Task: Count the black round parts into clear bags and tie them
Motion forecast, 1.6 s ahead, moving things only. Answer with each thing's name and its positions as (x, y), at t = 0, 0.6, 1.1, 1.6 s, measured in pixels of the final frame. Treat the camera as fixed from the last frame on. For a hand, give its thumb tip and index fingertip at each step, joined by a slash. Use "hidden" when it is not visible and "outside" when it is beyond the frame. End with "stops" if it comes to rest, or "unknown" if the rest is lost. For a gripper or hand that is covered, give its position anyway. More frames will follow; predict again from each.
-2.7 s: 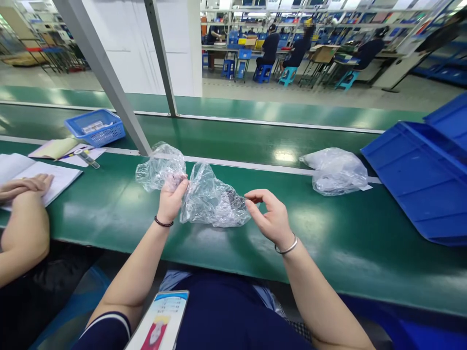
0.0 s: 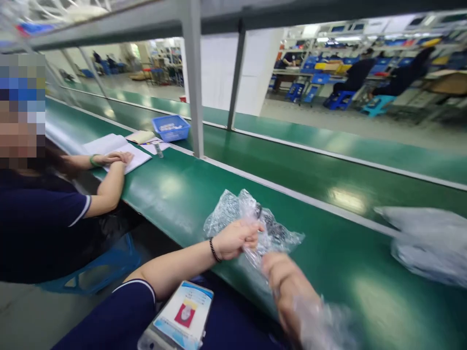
crumpled clear plastic bag: (263, 267) (271, 270) (267, 321) (264, 257)
left hand: (268, 228)/(264, 236) (257, 264)/(259, 269) (276, 317)/(286, 308) (225, 233)/(239, 201)
right hand: (280, 275)/(270, 262) (291, 241)/(308, 231) (265, 243)/(255, 238) (254, 261)/(261, 249)

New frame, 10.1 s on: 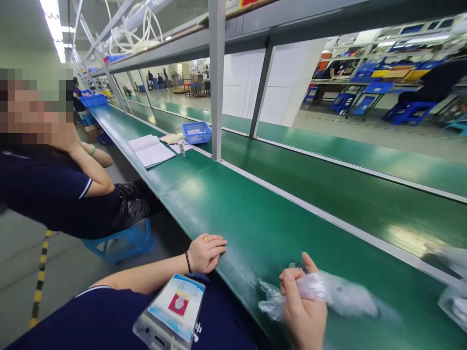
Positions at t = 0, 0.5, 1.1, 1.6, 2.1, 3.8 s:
crumpled clear plastic bag: (306, 289) (262, 282) (282, 280) (243, 267) (263, 225) (272, 244)
clear bag of black round parts: (343, 297) (291, 290) (305, 298) (271, 233) (256, 215) (280, 245)
left hand: (218, 258)/(225, 255) (217, 257)/(224, 254) (266, 270)/(274, 293) (263, 236)/(260, 238) (263, 238)/(251, 236) (277, 250)/(275, 257)
right hand: (285, 273)/(288, 262) (243, 284)/(240, 271) (261, 288)/(263, 289) (361, 303)/(372, 293) outside unknown

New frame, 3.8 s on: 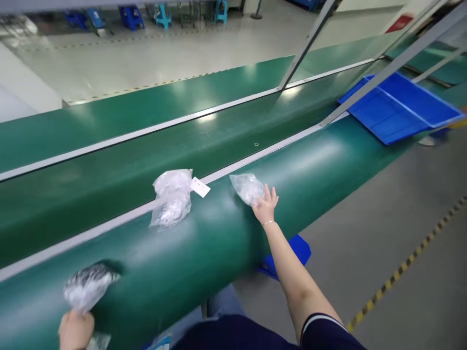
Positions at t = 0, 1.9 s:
large whitish bundle of plastic bags: (172, 197) outside
left hand: (89, 293)/(95, 294) outside/(332, 349)
right hand: (256, 203)/(256, 204) outside/(310, 342)

